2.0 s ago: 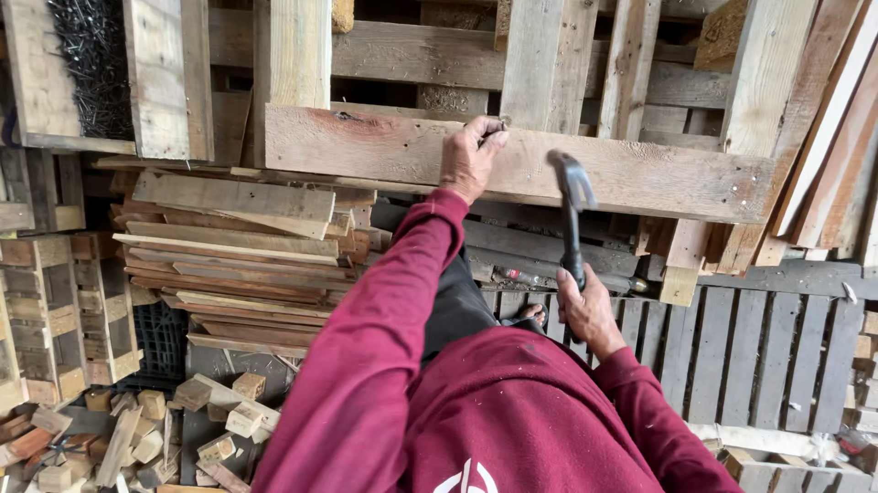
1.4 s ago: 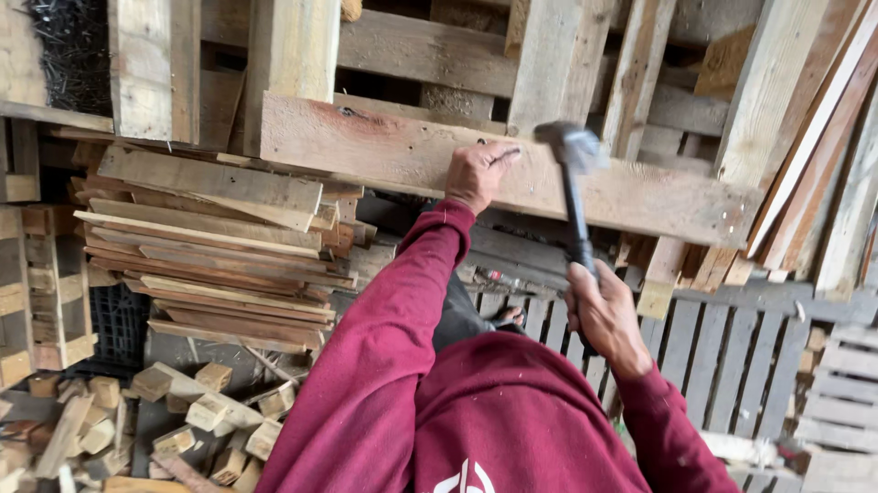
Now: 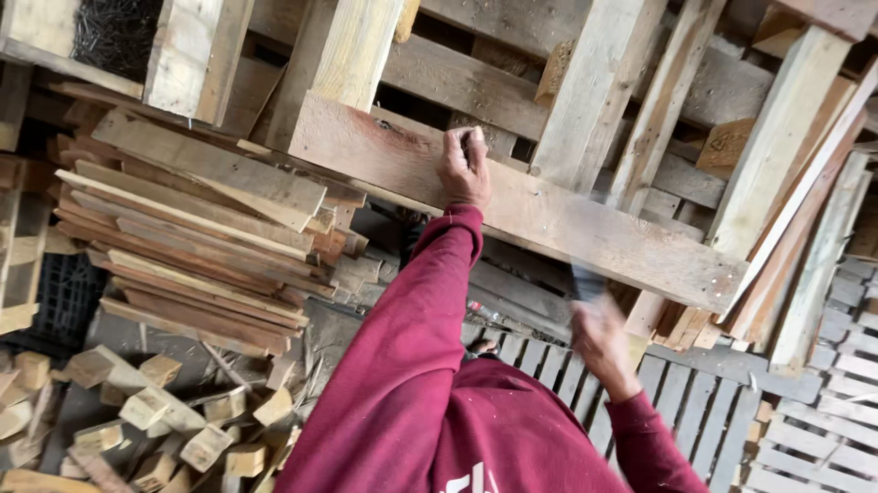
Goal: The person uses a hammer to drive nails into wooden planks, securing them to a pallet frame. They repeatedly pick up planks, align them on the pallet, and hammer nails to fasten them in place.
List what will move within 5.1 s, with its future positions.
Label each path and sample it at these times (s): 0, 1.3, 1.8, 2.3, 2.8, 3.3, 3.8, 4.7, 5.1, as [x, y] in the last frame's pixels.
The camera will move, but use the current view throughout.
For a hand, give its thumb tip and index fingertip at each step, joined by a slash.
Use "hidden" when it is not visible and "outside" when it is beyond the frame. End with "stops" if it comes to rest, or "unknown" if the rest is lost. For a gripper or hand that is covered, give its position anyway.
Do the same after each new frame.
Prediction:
claw hammer with black grip: [587, 267] [430, 142] [445, 151] [462, 149] [445, 144] [387, 86] outside outside [367, 23]
left hand: [481, 120]/[477, 122] [308, 136]/[310, 114] [297, 140]/[299, 136] [328, 145]/[331, 147] [308, 114]/[307, 116] [290, 92]/[285, 81] [221, 93]/[218, 89] [305, 169]/[322, 167] [303, 173]/[321, 171]
right hand: [585, 290]/[578, 303] [453, 186]/[461, 188] [473, 183]/[485, 193] [491, 182]/[504, 190] [468, 175]/[484, 186] [416, 134]/[428, 144] outside outside/[467, 6] [374, 45]/[416, 86]

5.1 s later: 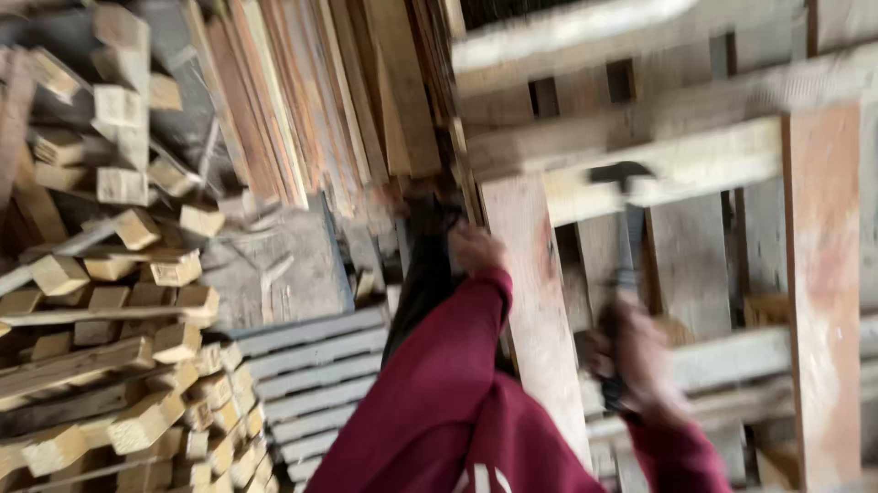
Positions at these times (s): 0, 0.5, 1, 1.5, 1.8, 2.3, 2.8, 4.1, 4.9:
claw hammer with black grip: [627, 260] [582, 245] [572, 246] [579, 251] [559, 300] [554, 298] [558, 269] [844, 324] [619, 269]
left hand: [458, 214]/[466, 221] [454, 202]/[457, 208] [459, 207]/[466, 212] [457, 196]/[465, 201] [482, 198]/[486, 198] [496, 192]/[496, 179] [510, 192]/[514, 186] [466, 208]/[475, 217] [464, 204]/[472, 210]
right hand: [618, 282]/[600, 312] [590, 295]/[577, 298] [582, 293]/[582, 300] [580, 316]/[573, 307] [538, 339]/[541, 337] [550, 338]/[544, 347] [552, 315]/[545, 321] [795, 348]/[757, 290] [595, 272]/[585, 259]

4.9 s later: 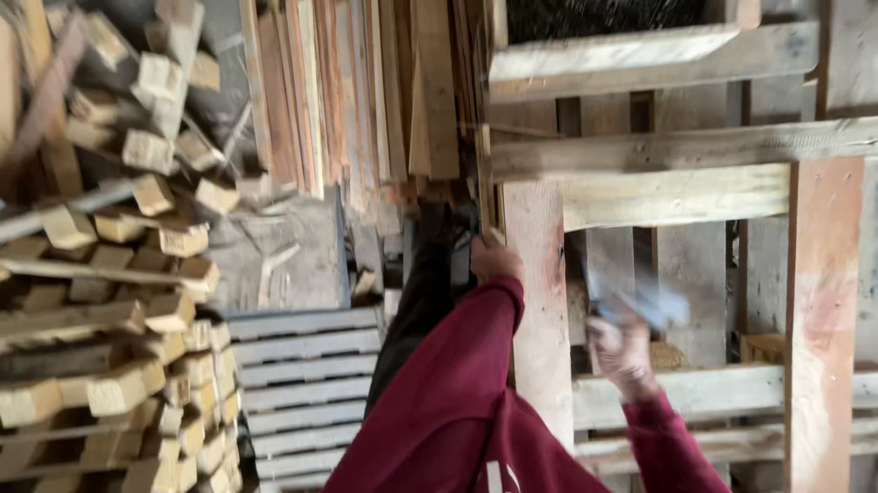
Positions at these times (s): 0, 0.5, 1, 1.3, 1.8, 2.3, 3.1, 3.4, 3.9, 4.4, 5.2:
claw hammer with black grip: [624, 301] [732, 327] [589, 276] [559, 302] [576, 297] [649, 218] hidden hidden hidden hidden hidden
left hand: [482, 220]/[488, 228] [480, 219]/[486, 224] [485, 215]/[488, 225] [481, 214]/[492, 227] outside [607, 238]/[605, 228] unknown
right hand: [601, 301]/[592, 288] [634, 302]/[616, 283] [557, 315]/[559, 315] [539, 346]/[537, 359] [523, 354]/[515, 362] [552, 288]/[548, 303] [524, 436]/[532, 443] [528, 426]/[525, 428] [461, 453]/[493, 452] outside outside

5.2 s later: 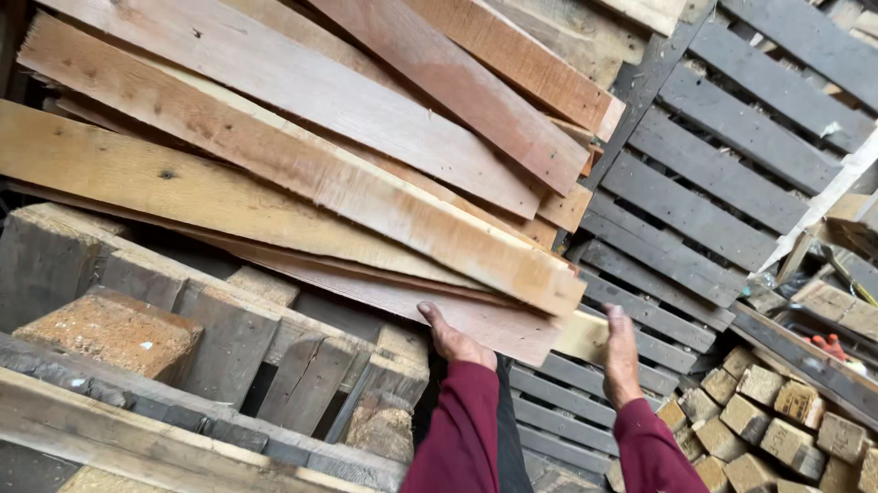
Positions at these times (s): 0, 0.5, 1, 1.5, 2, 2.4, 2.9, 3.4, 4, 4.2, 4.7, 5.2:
orange-tan plank: hidden [356, 243] [381, 250] [394, 274] [395, 321] outside outside outside outside outside stops
cream plank with reddish stains: hidden hidden [481, 228] [481, 228] [481, 228] [481, 228] [481, 228] [481, 228] [481, 228] [481, 228] [481, 228] [423, 248]
pale yellow plank: [261, 212] [291, 166] [341, 195] stops
pinkish-brown plank: [412, 301] [325, 150] [377, 152] stops
rough-edged tan plank: [302, 164] [333, 113] [429, 129] stops
left hand: [413, 294]/[417, 298] [477, 205]/[411, 194] [414, 245]/[406, 270] [399, 257]/[420, 243] [384, 374]/[413, 334] outside outside outside outside outside outside outside
right hand: [614, 284]/[596, 280] [636, 172]/[585, 193] [537, 277]/[536, 274] [519, 342]/[530, 366] [606, 399]/[596, 395] [538, 479]/[540, 464] outside/[176, 486] outside/[156, 492] outside outside/[341, 474] [551, 235]/[575, 222] [546, 310]/[535, 293]

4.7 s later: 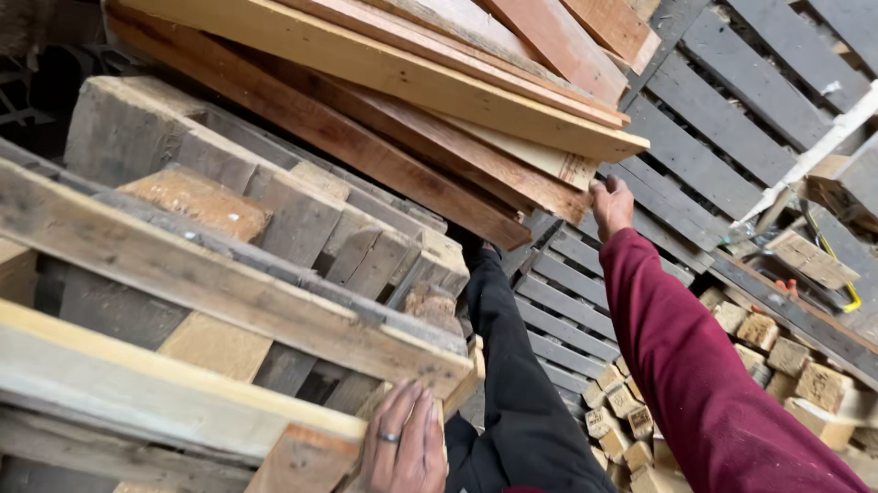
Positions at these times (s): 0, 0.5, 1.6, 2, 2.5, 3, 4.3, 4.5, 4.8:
cream plank with reddish stains: [508, 145] [466, 159] outside outside [3, 475] outside outside stops
pale yellow plank: [384, 71] [384, 71] [384, 71] [384, 71] [384, 71] [384, 71] [334, 99] [384, 129] [155, 475]
left hand: [429, 407]/[424, 391] [430, 396]/[423, 380] outside outside [105, 409]/[15, 402] [130, 398]/[13, 388] [280, 287]/[264, 273] [271, 278]/[203, 256] [228, 467]/outside
right hand: [580, 159]/[602, 150] [574, 223]/[560, 212] [445, 419]/[447, 376] [215, 303]/[256, 239] [64, 273]/[67, 223] [29, 292]/[24, 240] [457, 146]/[473, 156] [485, 174]/[496, 163] [247, 393]/[254, 347]

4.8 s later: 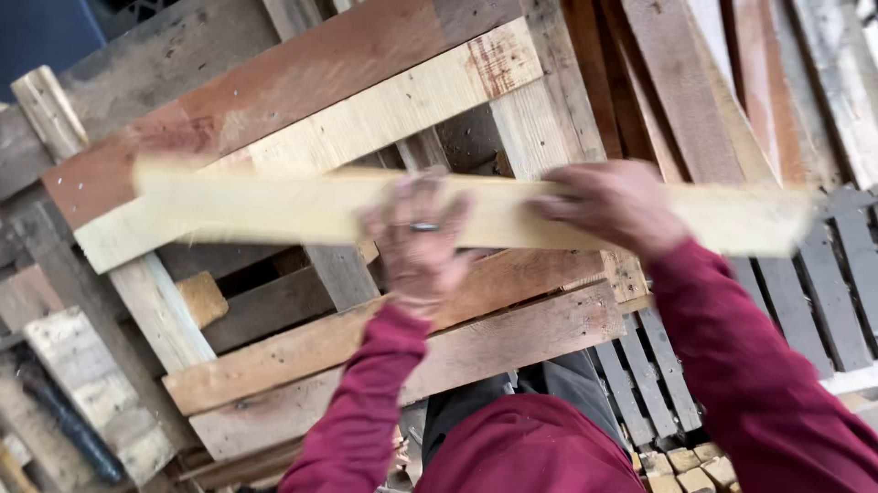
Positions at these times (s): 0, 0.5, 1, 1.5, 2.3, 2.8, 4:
pale yellow plank: [473, 212] [391, 194] [403, 190] [406, 193] [357, 226] [340, 227] [321, 233]
pinkish-brown plank: [682, 93] [682, 93] [682, 93] [682, 93] [682, 93] [682, 93] [656, 85]
left hand: [489, 248]/[465, 195] [374, 248]/[341, 209] [331, 262]/[280, 218] [258, 255]/[217, 221] [387, 249]/[359, 200] [416, 238]/[386, 182] [595, 183]/[597, 170]
right hand: [550, 207]/[560, 188] [589, 111]/[606, 89] [617, 114]/[630, 91] [610, 91]/[618, 76] [571, 124]/[574, 107] [551, 144]/[554, 124] [695, 173]/[719, 157]

